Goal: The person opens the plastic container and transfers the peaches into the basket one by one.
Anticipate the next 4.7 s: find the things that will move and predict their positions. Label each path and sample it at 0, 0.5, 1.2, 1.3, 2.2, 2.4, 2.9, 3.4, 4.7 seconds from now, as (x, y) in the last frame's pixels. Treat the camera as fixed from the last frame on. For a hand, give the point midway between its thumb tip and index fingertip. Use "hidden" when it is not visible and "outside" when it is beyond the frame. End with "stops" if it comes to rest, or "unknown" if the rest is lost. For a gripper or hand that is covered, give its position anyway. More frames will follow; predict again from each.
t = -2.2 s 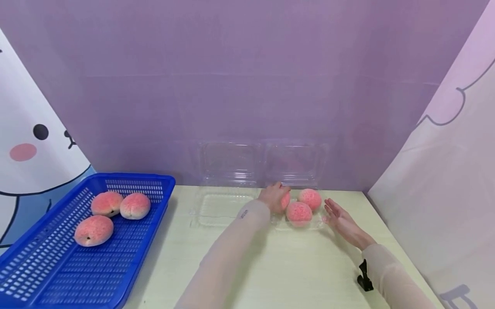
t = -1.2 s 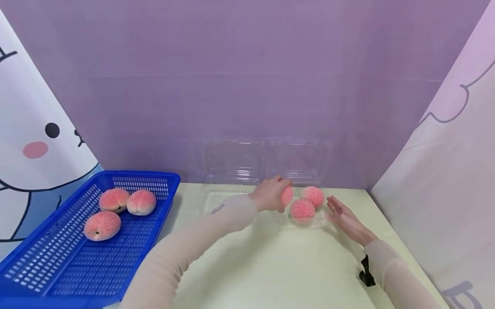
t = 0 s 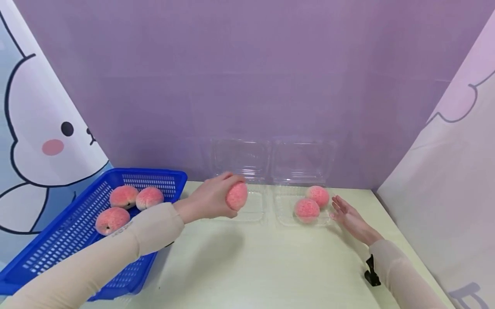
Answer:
pink peach: (236, 196) (191, 197) (148, 202) (146, 206) (145, 219) stops
left hand: (240, 198) (198, 198) (153, 202) (151, 205) (149, 218) stops

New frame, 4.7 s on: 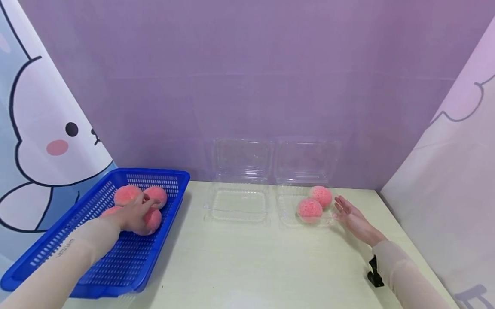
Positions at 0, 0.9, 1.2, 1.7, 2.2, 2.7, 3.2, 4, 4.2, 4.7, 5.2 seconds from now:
left hand: (155, 216) (193, 195) (220, 201) (264, 206) (296, 205) (314, 202) (315, 204) (312, 207) stops

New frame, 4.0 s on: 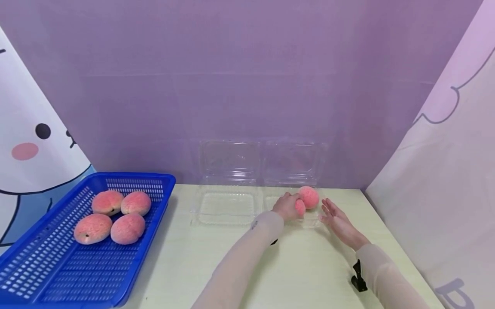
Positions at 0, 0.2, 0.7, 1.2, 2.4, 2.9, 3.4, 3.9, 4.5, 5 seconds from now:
pink peach: (297, 209) (297, 208) (296, 206) (295, 204) (276, 203) (260, 224) (228, 216) (181, 206) (135, 211) (95, 226)
left hand: (301, 208) (301, 208) (300, 208) (299, 207) (281, 206) (263, 228) (234, 221) (188, 208) (142, 212) (105, 223)

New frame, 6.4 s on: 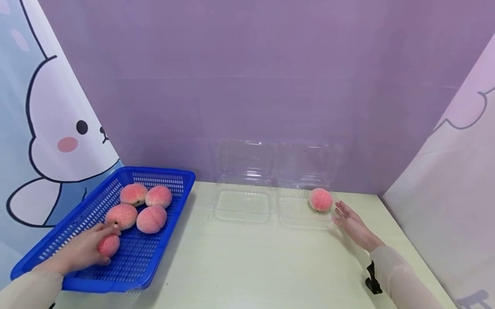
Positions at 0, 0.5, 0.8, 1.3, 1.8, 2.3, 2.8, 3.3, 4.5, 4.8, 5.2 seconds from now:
left hand: (114, 245) (114, 243) (113, 240) (110, 240) (109, 241) (110, 241) (105, 239) (138, 225) (292, 219) (307, 208) (317, 201)

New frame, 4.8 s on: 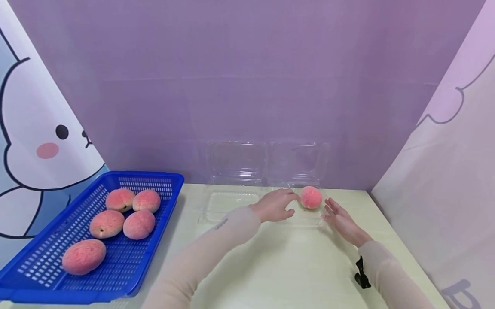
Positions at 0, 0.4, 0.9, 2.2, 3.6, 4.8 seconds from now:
pink peach: (311, 197) (311, 197) (312, 199) (308, 201) (299, 197) (273, 197)
left hand: (296, 206) (306, 198) (314, 203) (314, 201) (302, 203) (277, 203)

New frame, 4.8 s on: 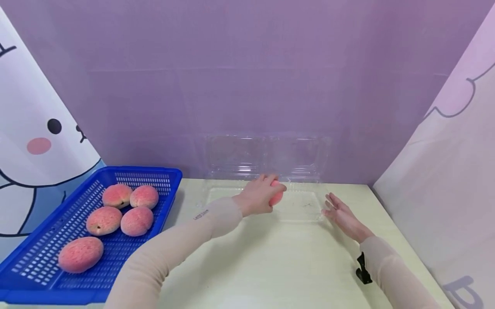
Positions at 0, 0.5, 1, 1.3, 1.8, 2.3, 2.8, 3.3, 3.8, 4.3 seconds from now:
pink peach: (273, 193) (256, 197) (228, 199) (208, 200) (168, 209) (136, 221) (125, 240) (121, 247) stops
left hand: (277, 200) (260, 204) (234, 206) (215, 206) (175, 212) (142, 222) (131, 240) (129, 248) (131, 254) (132, 252)

